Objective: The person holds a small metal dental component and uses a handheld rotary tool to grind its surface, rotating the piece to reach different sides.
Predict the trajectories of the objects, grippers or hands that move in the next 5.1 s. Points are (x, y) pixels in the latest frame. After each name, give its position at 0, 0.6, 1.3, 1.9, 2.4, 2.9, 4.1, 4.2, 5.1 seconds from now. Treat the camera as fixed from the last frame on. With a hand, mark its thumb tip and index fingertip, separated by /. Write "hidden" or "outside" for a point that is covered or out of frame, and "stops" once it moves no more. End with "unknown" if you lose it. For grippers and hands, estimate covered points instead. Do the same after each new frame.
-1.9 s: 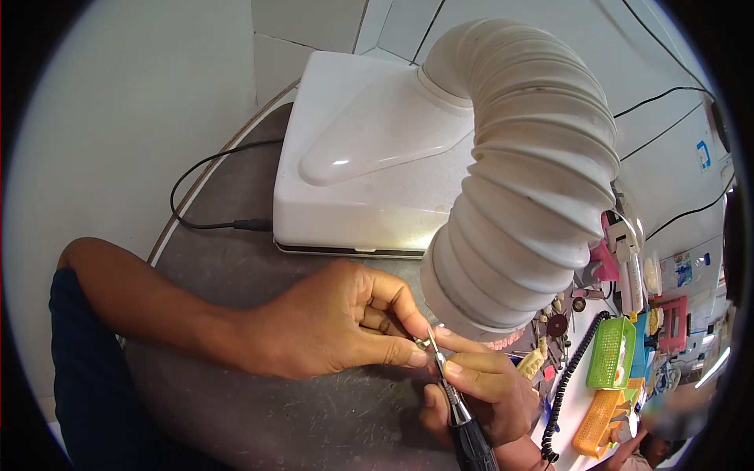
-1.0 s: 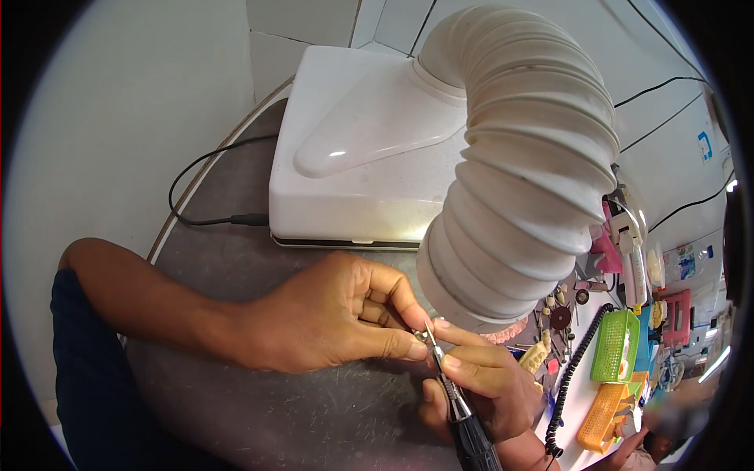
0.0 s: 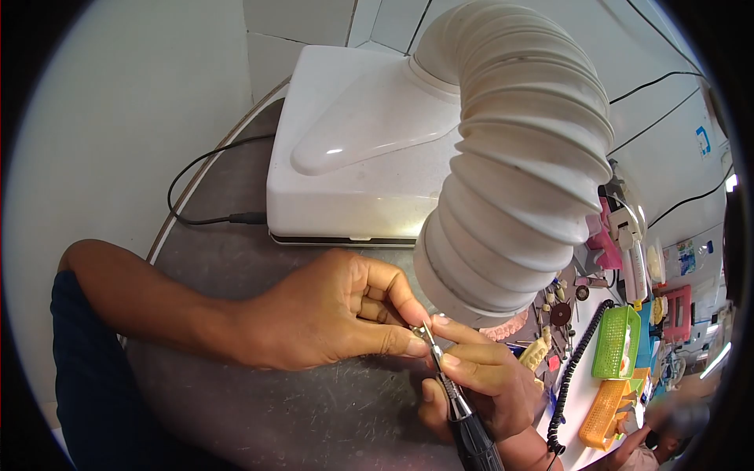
black and silver rotary handpiece: (463, 418) (468, 417) (465, 415) (466, 415) (465, 414) (481, 412) (471, 415) stops

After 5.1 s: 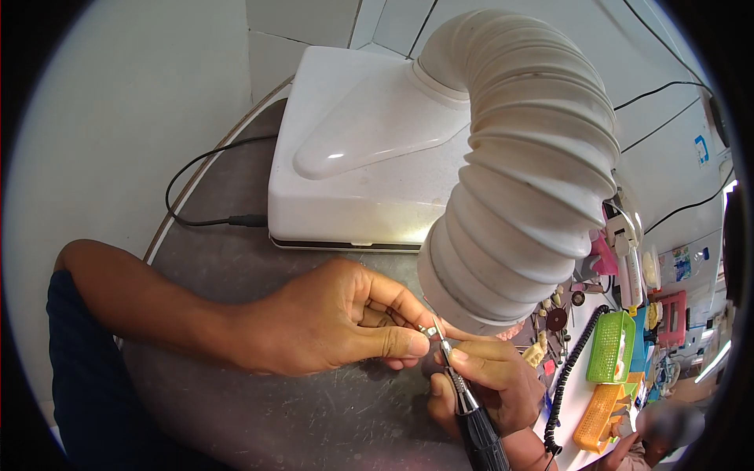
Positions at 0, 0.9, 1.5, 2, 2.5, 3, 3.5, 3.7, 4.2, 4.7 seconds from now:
right hand: (423, 376)/(456, 349) (433, 376)/(459, 354) (432, 376)/(459, 353) (430, 382)/(460, 358) (420, 389)/(453, 367) (434, 375)/(465, 349) (434, 373)/(461, 353) (430, 376)/(460, 352) (432, 376)/(460, 352) (435, 373)/(465, 346)

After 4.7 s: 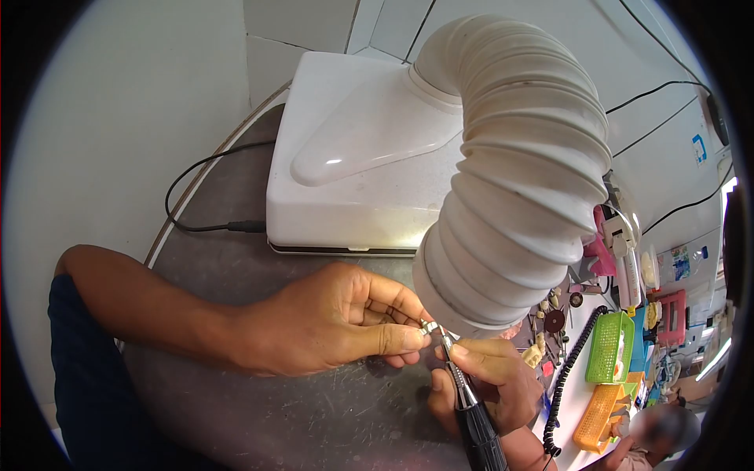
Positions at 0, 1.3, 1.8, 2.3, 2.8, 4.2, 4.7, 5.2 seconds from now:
small metal dental component: (429, 327) hidden (429, 328) (428, 328) (427, 325) (426, 329) (421, 324) (434, 344)
right hand: (431, 375)/(460, 349) (426, 379)/(452, 357) (425, 378)/(452, 358) (426, 376)/(452, 355) (429, 374)/(453, 353) (428, 375)/(456, 352) (439, 375)/(473, 348) (423, 359)/(453, 345)

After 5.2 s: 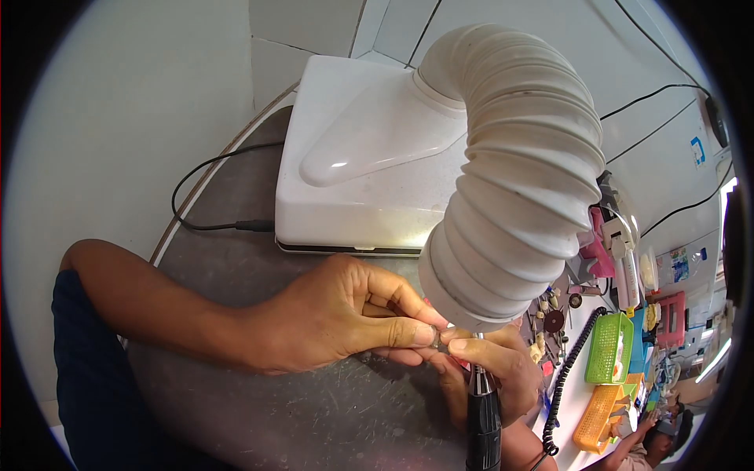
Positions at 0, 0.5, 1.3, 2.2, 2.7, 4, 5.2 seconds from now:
small metal dental component: (437, 340) (439, 341) (437, 335) (435, 328) stops
left hand: (424, 341)/(440, 316) (434, 328)/(436, 334) (436, 337)/(441, 335) (433, 329)/(434, 333) (431, 326)/(432, 329) (429, 324)/(434, 327) (427, 322)/(431, 328)
right hand: (426, 355)/(456, 341) (439, 348)/(464, 337) (455, 367)/(486, 343) (432, 379)/(466, 356) stops

